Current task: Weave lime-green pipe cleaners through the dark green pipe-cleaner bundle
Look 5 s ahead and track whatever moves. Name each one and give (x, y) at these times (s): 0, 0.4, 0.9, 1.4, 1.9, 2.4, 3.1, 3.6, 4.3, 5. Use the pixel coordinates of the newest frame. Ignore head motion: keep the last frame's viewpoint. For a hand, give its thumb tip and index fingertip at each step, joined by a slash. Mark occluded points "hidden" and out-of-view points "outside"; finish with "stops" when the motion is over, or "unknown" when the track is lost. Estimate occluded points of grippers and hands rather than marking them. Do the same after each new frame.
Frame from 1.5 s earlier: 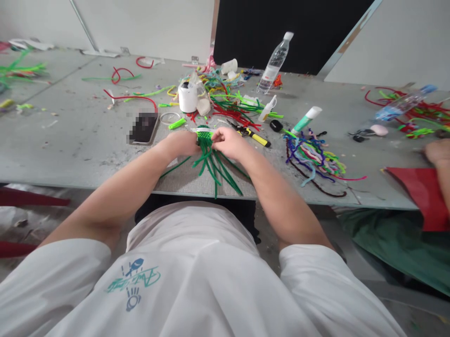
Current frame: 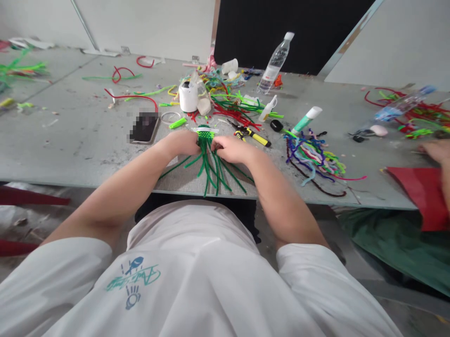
right hand: (218, 155)/(209, 154) (208, 156)/(212, 158) (211, 148)/(208, 141) (214, 152)/(212, 150) (216, 154)/(211, 153) (214, 155)/(213, 156) (206, 150)/(207, 143) (209, 152)/(203, 149) (200, 153)/(211, 148) (202, 148)/(208, 145)

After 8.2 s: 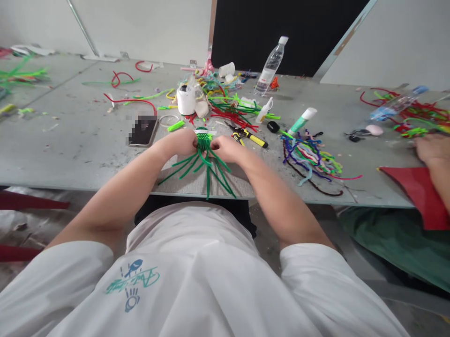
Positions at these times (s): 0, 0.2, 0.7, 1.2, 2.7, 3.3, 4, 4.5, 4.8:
short lime-green pipe cleaner: hidden hidden hidden hidden (177, 123) (199, 146) (202, 149) stops
left hand: (196, 154)/(189, 155) (194, 156)/(188, 156) (201, 156)/(196, 152) (197, 159)/(189, 155) (175, 128)/(172, 129) (189, 149)/(188, 153) (191, 153)/(188, 156) stops
right hand: (200, 154)/(212, 157) (203, 154)/(205, 149) (200, 152)/(192, 148) (194, 152)/(195, 152) (195, 146)/(194, 148) (192, 144)/(199, 142) (203, 153)/(201, 146) (204, 155)/(206, 146) (210, 151)/(212, 142)

